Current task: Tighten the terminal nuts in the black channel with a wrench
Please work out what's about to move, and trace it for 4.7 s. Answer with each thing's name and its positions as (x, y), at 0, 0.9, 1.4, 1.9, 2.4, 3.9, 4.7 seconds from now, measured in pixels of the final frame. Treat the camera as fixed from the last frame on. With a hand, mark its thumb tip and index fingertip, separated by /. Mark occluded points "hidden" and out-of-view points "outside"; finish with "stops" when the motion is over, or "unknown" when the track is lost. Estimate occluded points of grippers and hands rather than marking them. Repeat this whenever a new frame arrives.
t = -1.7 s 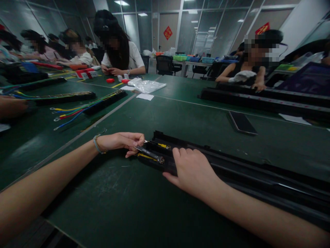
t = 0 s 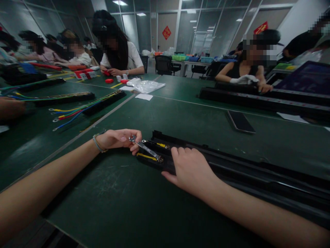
left hand: (126, 142)/(137, 142) (125, 141)/(138, 142) (124, 142)/(136, 144) (123, 141)/(137, 143) (123, 141)/(135, 143) (128, 142)/(136, 148) (126, 138)/(144, 139)

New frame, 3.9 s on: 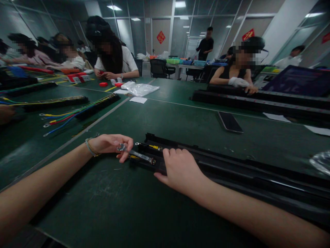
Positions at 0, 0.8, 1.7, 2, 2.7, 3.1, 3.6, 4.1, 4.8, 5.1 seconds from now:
left hand: (120, 145)/(129, 151) (119, 142)/(137, 142) (119, 142)/(135, 145) (120, 141)/(138, 142) (120, 142)/(136, 144) (124, 141)/(139, 142) (126, 143)/(139, 144) (127, 144)/(139, 143) (129, 145)/(139, 144) (131, 145)/(139, 145)

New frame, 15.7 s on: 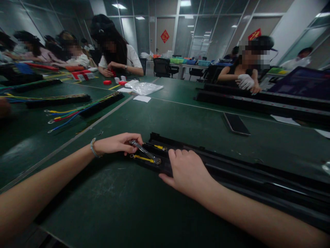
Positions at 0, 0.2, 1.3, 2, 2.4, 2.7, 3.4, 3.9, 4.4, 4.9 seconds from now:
left hand: (138, 151)/(142, 148) (138, 151)/(142, 148) (127, 150)/(131, 149) (120, 148)/(127, 153) (122, 146)/(133, 149) (124, 144)/(137, 146) (128, 144)/(138, 147) (129, 145)/(139, 147) (134, 147)/(139, 149) (135, 148)/(139, 150)

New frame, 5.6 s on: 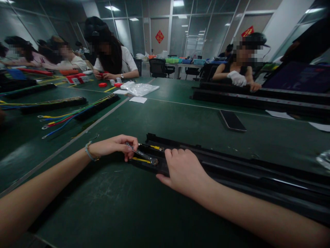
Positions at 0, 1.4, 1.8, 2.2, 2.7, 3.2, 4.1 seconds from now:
left hand: (135, 151)/(136, 151) (136, 151)/(136, 153) (135, 152)/(135, 153) (132, 148)/(134, 145) (126, 152)/(125, 151) (121, 149)/(129, 149) (118, 150)/(127, 153)

